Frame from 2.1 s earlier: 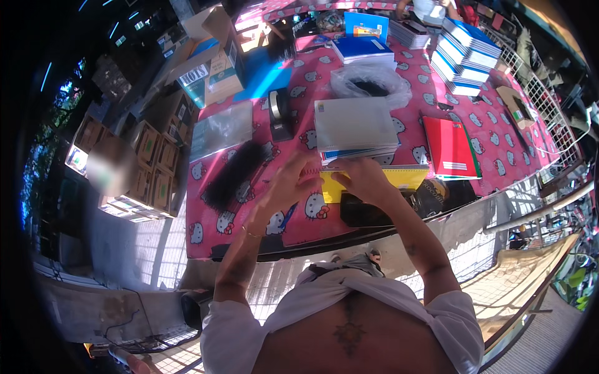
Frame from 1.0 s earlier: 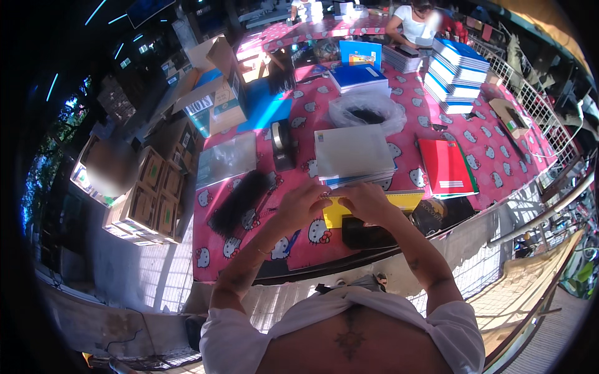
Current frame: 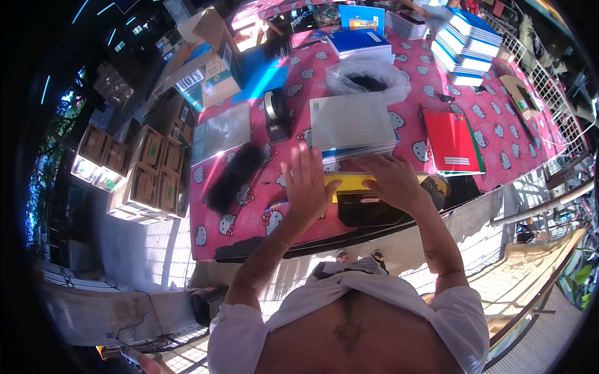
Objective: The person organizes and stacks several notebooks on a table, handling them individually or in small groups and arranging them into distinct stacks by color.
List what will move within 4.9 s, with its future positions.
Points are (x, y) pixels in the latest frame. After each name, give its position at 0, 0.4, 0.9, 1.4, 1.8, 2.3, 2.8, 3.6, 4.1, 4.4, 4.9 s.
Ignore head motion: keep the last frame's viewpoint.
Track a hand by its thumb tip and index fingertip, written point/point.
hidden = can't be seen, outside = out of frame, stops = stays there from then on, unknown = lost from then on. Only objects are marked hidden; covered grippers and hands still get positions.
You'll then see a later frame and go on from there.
yellow spiral notebook: (365, 183) (360, 179) (359, 181) (365, 180) (375, 180) (366, 182) (363, 182) (341, 179) (390, 178) (383, 191) (395, 183)
blue-handled cutting pliers: (285, 211) (285, 211) (285, 211) (285, 211) (285, 211) (285, 211) (285, 211) (285, 211) (286, 207) (272, 209) (324, 198)
left hand: (342, 191)/(319, 159) (351, 200)/(327, 170) (357, 204)/(338, 171) (370, 190)/(352, 152) (362, 178)/(356, 173) (369, 178)/(349, 146) (380, 174)/(363, 141) (407, 173)/(398, 135) (291, 209)/(278, 193) (279, 204)/(272, 195) (310, 190)/(327, 190)
right hand: (363, 178)/(356, 164) (366, 177)/(359, 165) (367, 181)/(362, 169) (370, 184)/(365, 167) (395, 184)/(390, 166) (394, 181)/(388, 166) (389, 182)/(382, 167) (388, 184)/(381, 168) (401, 220)/(411, 208) (356, 226)/(351, 210) (339, 170)/(344, 166)

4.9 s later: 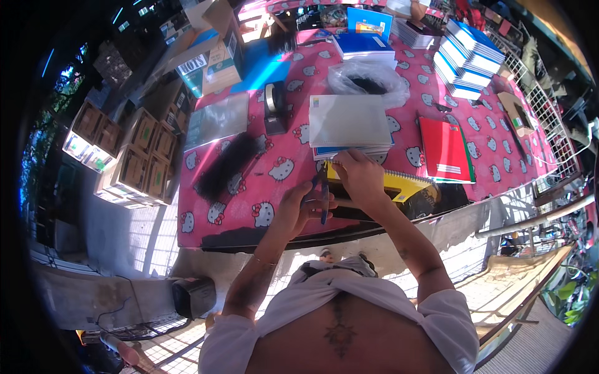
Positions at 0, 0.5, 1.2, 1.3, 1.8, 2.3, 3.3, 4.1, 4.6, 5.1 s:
yellow spiral notebook: (389, 184) (377, 173) (450, 152) stops
light grey notebook: (349, 121) (349, 121) (353, 116) (356, 114) (351, 116) (346, 112) (350, 112) (398, 165) (392, 171) (355, 176)
blue-handled cutting pliers: (320, 192) (287, 191) (280, 205) stops
left hand: (308, 182)/(323, 184) (289, 198)/(291, 184) (343, 143)/(347, 136) (346, 138)/(350, 132) (345, 131)/(345, 127) (345, 123)/(344, 122) (361, 129)/(358, 126) (400, 149)/(412, 139) (387, 164)/(399, 150) (314, 189)/(302, 169)
right hand: (337, 166)/(343, 162) (390, 165)/(393, 153) (404, 161)/(410, 144) (394, 163)/(396, 147) (382, 151)/(389, 138) (382, 130)/(390, 122) (384, 114)/(390, 110) (400, 186)/(401, 177) (389, 191)/(391, 181) (379, 191)/(388, 179)

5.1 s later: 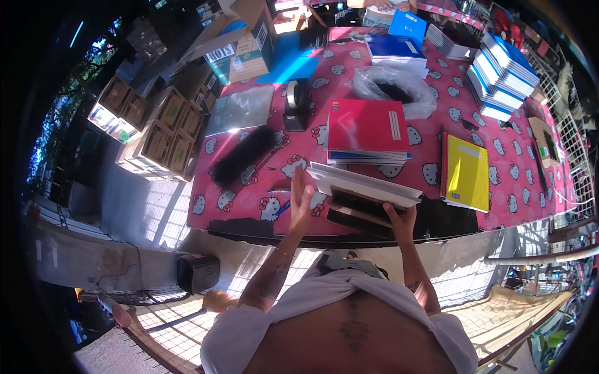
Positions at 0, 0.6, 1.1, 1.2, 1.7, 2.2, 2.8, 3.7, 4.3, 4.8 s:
light grey notebook: (361, 186) (366, 189) (369, 188) (371, 188) (374, 187) (374, 187) (374, 187) (370, 186) (370, 186) (364, 180)
left hand: (319, 193)/(312, 171) (289, 154)/(289, 145) (311, 179)/(310, 168) (312, 178)/(312, 167) (314, 176)/(320, 157) (324, 175)/(327, 164) (340, 192)/(323, 159) (344, 194)/(327, 161) (349, 177)/(340, 148) (346, 191)/(332, 161)
right hand: (384, 204)/(396, 193) (331, 198)/(332, 177) (330, 173)/(329, 167) (330, 172)/(330, 167) (330, 176)/(331, 171) (335, 177)/(334, 171) (343, 176)/(341, 171) (349, 175)/(349, 171) (370, 182)/(372, 172) (360, 183)/(358, 173)

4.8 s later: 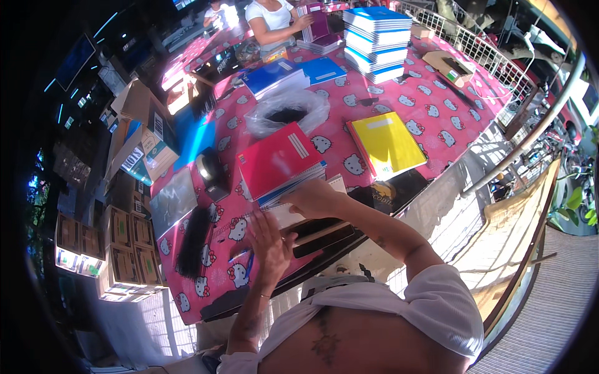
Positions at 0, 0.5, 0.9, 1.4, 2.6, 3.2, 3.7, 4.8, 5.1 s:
light grey notebook: (295, 208) (302, 202) (297, 213) (309, 207) (289, 214) (305, 211) (327, 220) (320, 223) (318, 220)
black slotted notebook holder: (318, 234) (318, 234) (318, 234) (318, 234) (318, 234) (318, 234) (329, 242) (312, 235) (312, 235)
blue-handled cutting pliers: (245, 259) (245, 259) (245, 259) (245, 259) (245, 259) (245, 259) (251, 252) (261, 245) (262, 243)
left hand: (286, 226)/(259, 208) (288, 217)/(258, 199) (305, 237)/(282, 219) (300, 215)/(287, 200) (336, 229)/(325, 199) (308, 230)/(282, 208) (256, 257)/(244, 244) (246, 238)/(263, 233) (247, 236)/(261, 236)
right hand: (293, 212)/(286, 205) (293, 212)/(290, 204) (300, 210)/(281, 182) (325, 205)/(314, 197) (323, 205)/(314, 194) (330, 213)/(326, 198) (321, 266)/(312, 254) (270, 218)/(273, 212) (270, 218)/(274, 212)

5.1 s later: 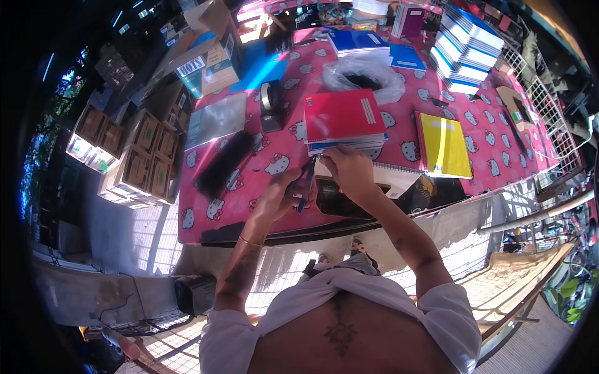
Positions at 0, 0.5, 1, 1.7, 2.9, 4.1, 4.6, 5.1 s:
light grey notebook: (377, 178) (452, 132) (448, 144) stops
red notebook: (343, 115) (343, 115) (344, 115) (381, 155) (347, 176) (361, 174) stops
blue-handled cutting pliers: (305, 184) (275, 200) stops
left hand: (295, 171)/(307, 176) (290, 178)/(289, 165) (338, 141)/(343, 132) (375, 122)/(381, 115) (302, 179)/(294, 163) (296, 163)/(295, 154) (299, 162)/(297, 155) (303, 166)/(299, 158)
right hand: (325, 161)/(332, 158) (492, 122)/(491, 115) (420, 146)/(416, 135) (398, 181)/(403, 169) (368, 188)/(383, 174) (317, 158)/(316, 153) (316, 162)/(315, 156) (317, 164)/(313, 158)

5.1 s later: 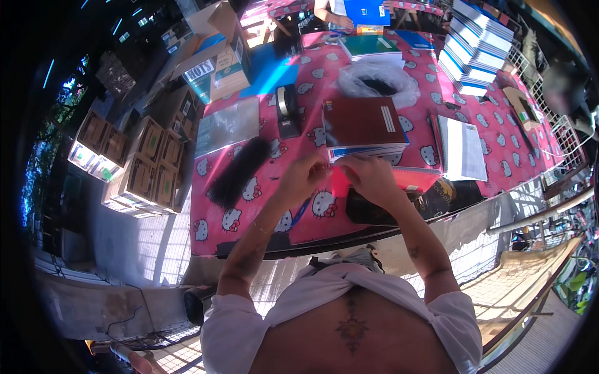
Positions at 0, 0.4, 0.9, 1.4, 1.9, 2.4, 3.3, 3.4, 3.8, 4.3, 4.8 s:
red notebook: (393, 180) (393, 179) (392, 178) (393, 178) (389, 181) (386, 180) (395, 179) (390, 178) (393, 179) (378, 180) (380, 178)
left hand: (330, 173)/(325, 165) (331, 169)/(331, 155) (332, 167)/(334, 152) (337, 169)/(337, 156) (333, 172)/(336, 158) (353, 178)/(339, 149) (353, 174)/(342, 149) (357, 195)/(341, 165) (361, 182)/(341, 149) (364, 180)/(356, 157) (376, 196)/(366, 161)
right hand: (346, 170)/(342, 164) (345, 170)/(340, 164) (348, 169)/(345, 163) (347, 169)/(344, 162) (359, 174)/(353, 167) (365, 170)/(360, 161) (364, 168)/(361, 163) (362, 168)/(359, 163) (364, 169)/(364, 154) (388, 175)/(385, 165) (388, 174)/(385, 164)

